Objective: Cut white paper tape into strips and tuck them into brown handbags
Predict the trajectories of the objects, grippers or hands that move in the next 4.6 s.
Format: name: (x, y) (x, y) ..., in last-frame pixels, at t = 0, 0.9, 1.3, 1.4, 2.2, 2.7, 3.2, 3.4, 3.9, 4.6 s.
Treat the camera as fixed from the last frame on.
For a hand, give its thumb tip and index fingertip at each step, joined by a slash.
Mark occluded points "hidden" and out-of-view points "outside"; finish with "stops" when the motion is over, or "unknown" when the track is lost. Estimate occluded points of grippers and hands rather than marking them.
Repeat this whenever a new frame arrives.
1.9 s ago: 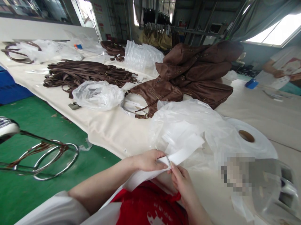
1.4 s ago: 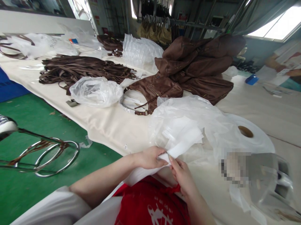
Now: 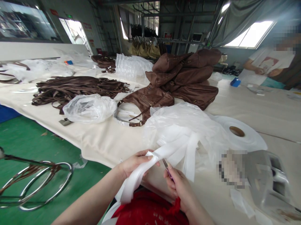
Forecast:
bundle of white paper tape: (143, 167) (144, 175) (143, 177) (142, 178) (143, 180) (142, 182) (138, 177) (137, 177) (136, 176) (137, 179)
thread snips with red ribbon: (168, 170) (165, 170) (164, 170) (163, 170) (164, 171) (168, 164) (168, 170) (165, 173) (163, 175) (160, 173)
left hand: (153, 157)/(156, 155) (157, 168)/(159, 164) (157, 170)/(162, 159) (157, 171)/(163, 159) (158, 175)/(164, 158) (159, 173)/(164, 156) (156, 165)/(156, 158) (154, 165)/(154, 164) (148, 165)/(151, 164) (153, 172)/(156, 176)
right hand: (169, 163)/(165, 177) (165, 166)/(163, 180) (165, 168)/(164, 181) (164, 168)/(163, 181) (164, 167)/(164, 181) (168, 159)/(169, 172) (169, 167)/(169, 181) (166, 169)/(166, 184) (164, 170)/(163, 185) (160, 168)/(161, 183)

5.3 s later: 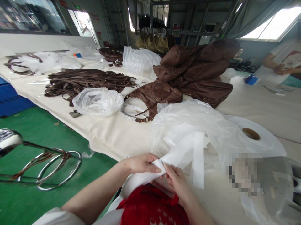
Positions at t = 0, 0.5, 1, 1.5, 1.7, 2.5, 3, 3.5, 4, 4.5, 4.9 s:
bundle of white paper tape: (145, 176) (145, 177) (140, 174) (136, 180) (132, 182) (86, 197) (86, 199) (81, 200) (82, 195) (83, 198) (85, 198)
thread snips with red ribbon: (166, 169) (166, 169) (167, 170) (160, 176) (155, 176) (112, 182) (111, 183) (105, 180) (106, 177) (106, 182) (108, 182)
left hand: (163, 173)/(164, 177) (162, 174)/(163, 178) (156, 169)/(159, 170) (151, 175)/(154, 175) (146, 178)/(151, 176) (96, 189)/(107, 188) (96, 191)/(105, 192) (93, 189)/(104, 187) (90, 186)/(103, 184) (93, 190)/(105, 188) (96, 190)/(107, 187)

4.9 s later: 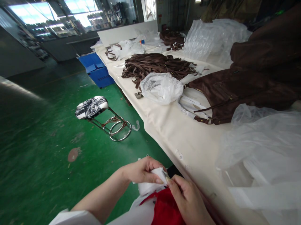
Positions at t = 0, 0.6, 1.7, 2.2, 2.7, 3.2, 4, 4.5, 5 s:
bundle of white paper tape: (151, 185) (152, 186) (152, 193) (150, 193) (151, 187) (166, 191) (154, 164) (246, 224) (233, 212)
thread snips with red ribbon: (167, 178) (168, 178) (167, 183) (166, 183) (182, 170) (202, 183) (198, 177) outside hidden
left hand: (163, 186)/(167, 184) (164, 186)/(168, 185) (165, 195)/(170, 195) (163, 195)/(170, 194) (163, 187)/(170, 178) (179, 199)/(177, 191) (160, 162)/(162, 161) outside outside/(244, 211)
right hand: (168, 179)/(174, 195) (168, 181)/(171, 193) (167, 186)/(172, 199) (167, 185)/(171, 200) (176, 178)/(176, 181) (186, 184)/(191, 191) (185, 182)/(182, 171) outside outside

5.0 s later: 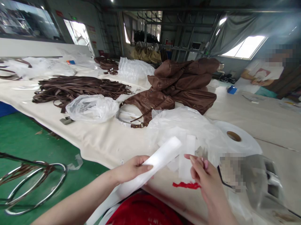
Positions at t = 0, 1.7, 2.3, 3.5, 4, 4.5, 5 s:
bundle of white paper tape: (143, 175) (161, 169) (168, 164) (153, 175) (155, 170) (155, 171) (151, 176)
thread snips with red ribbon: (204, 162) (191, 161) (194, 164) (189, 156) (183, 162) (181, 163) (177, 172)
left hand: (154, 168)/(153, 171) (166, 166)/(166, 167) (165, 168)/(167, 152) (160, 166)/(166, 170) (164, 160)/(166, 163) (166, 159)/(167, 164) (163, 167)/(165, 166)
right hand: (190, 159)/(193, 168) (175, 159)/(185, 169) (177, 161)/(189, 173) (174, 151)/(186, 163) (170, 163)/(172, 168) (173, 162)/(172, 172) (176, 167)/(175, 182)

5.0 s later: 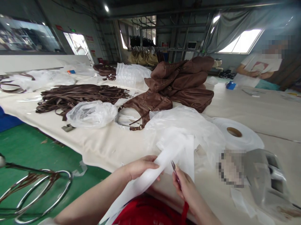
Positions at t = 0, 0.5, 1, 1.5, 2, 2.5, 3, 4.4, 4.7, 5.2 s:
bundle of white paper tape: (150, 176) (147, 176) (148, 175) (147, 177) (146, 177) (146, 174) (146, 176) (138, 180) (138, 176) (143, 177)
thread snips with red ribbon: (175, 171) (171, 173) (165, 171) (165, 171) (165, 169) (165, 169) (164, 166) (171, 153) (172, 155) (175, 154)
left hand: (160, 167)/(163, 166) (159, 165)/(162, 166) (160, 168)/(163, 172) (161, 169)/(163, 172) (161, 168)/(161, 172) (161, 167)/(163, 170) (164, 169)/(165, 171) (161, 168)/(161, 168) (160, 161)/(162, 162) (160, 164)/(160, 163)
right hand: (175, 166)/(174, 181) (170, 169)/(171, 185) (163, 167)/(166, 182) (164, 167)/(166, 183) (164, 166)/(168, 181) (165, 166)/(168, 180) (162, 161)/(167, 176) (171, 149)/(173, 162) (170, 153)/(175, 165) (164, 154)/(173, 163)

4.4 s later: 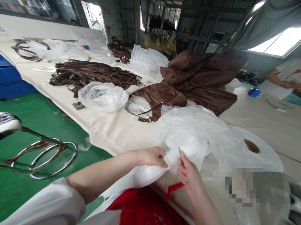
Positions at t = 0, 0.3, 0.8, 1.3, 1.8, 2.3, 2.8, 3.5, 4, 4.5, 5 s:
bundle of white paper tape: (143, 175) (145, 173) (149, 174) (151, 172) (149, 176) (150, 172) (149, 172) (149, 168) (149, 172) (146, 173) (146, 173)
thread snips with red ribbon: (181, 156) (182, 157) (185, 158) (185, 165) (182, 161) (176, 169) (173, 167) (176, 166) (173, 164) (172, 162) (171, 161)
left hand: (169, 169)/(168, 169) (171, 164)/(171, 163) (171, 167)/(168, 164) (170, 162)/(168, 162) (172, 166)/(173, 168) (166, 163)/(168, 164) (166, 166)/(170, 165) (167, 160)/(169, 157) (168, 166)/(170, 165) (170, 167)/(170, 168) (171, 169)/(169, 170)
right hand: (182, 151)/(181, 165) (181, 155)/(183, 169) (173, 155)/(182, 166) (172, 164)/(176, 169) (172, 160)/(175, 166) (177, 164)/(175, 180) (174, 163)/(171, 177) (177, 163)/(174, 176) (173, 162)/(171, 175) (172, 161)/(173, 176) (171, 158)/(173, 173)

